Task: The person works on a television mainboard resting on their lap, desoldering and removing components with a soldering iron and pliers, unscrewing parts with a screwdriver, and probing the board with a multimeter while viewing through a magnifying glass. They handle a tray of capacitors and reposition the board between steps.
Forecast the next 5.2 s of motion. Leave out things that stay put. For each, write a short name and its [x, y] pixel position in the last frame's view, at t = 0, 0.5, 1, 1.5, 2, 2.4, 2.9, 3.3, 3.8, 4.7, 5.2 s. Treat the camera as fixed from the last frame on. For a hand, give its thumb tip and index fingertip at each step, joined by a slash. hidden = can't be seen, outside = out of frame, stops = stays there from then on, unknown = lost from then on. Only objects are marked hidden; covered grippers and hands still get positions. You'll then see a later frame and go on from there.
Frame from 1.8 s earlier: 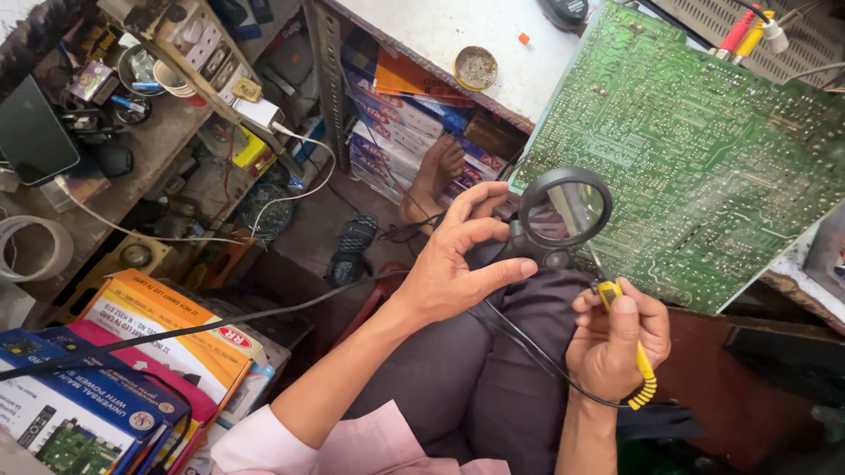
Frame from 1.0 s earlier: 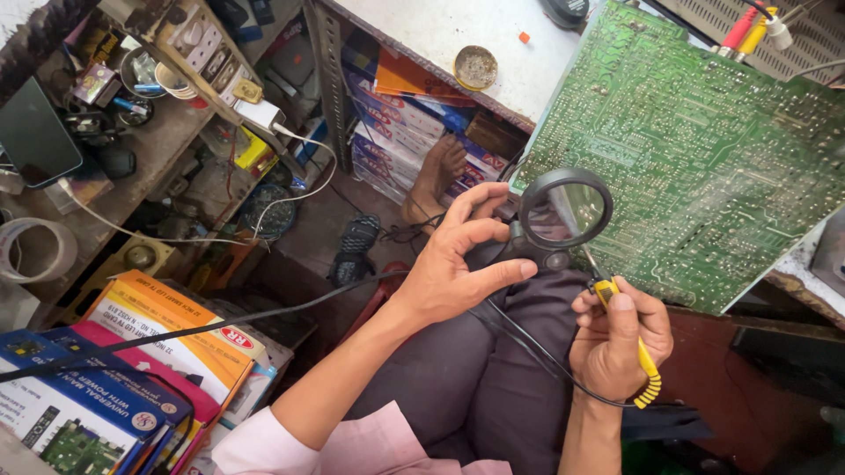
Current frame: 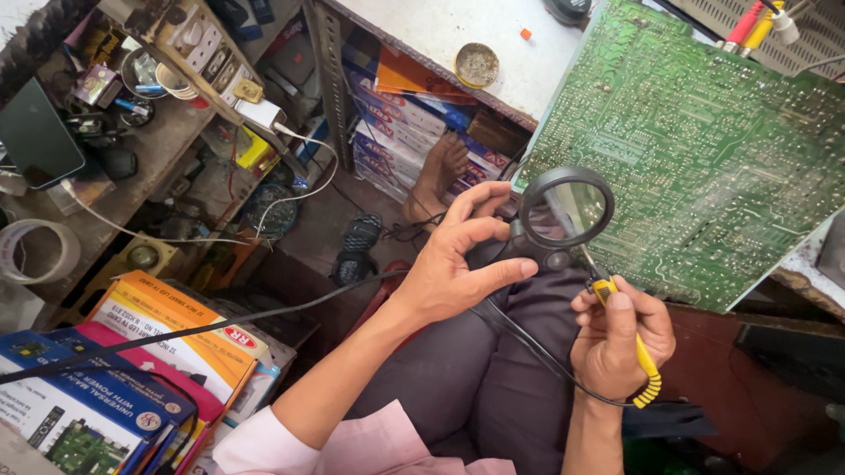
black magnifying glass: [561, 219] [564, 219] [562, 220] [564, 221] [565, 221] [566, 223] [568, 223] [563, 221] [566, 220] [501, 196] [562, 245]
yellow soldering iron: [607, 293] [599, 295] [607, 301] [603, 297] [603, 294] [608, 293] [611, 294] [624, 299] [619, 298] [608, 293] [642, 348]
left hand: [527, 276]/[515, 245] [530, 274]/[519, 244] [528, 276]/[521, 245] [531, 276]/[518, 247] [530, 275]/[524, 245] [532, 277]/[522, 247] [532, 279]/[522, 245] [531, 277]/[521, 245] [534, 276]/[521, 244] [482, 253]/[483, 228] [528, 299]/[519, 267]
right hand: [621, 297]/[617, 283] [607, 299]/[612, 286] [616, 305]/[621, 295] [612, 303]/[615, 293] [613, 299]/[614, 289] [621, 298]/[618, 286] [628, 299]/[621, 284] [646, 308]/[638, 293] [638, 302]/[632, 286] [633, 305]/[624, 281] [686, 372]/[643, 345]

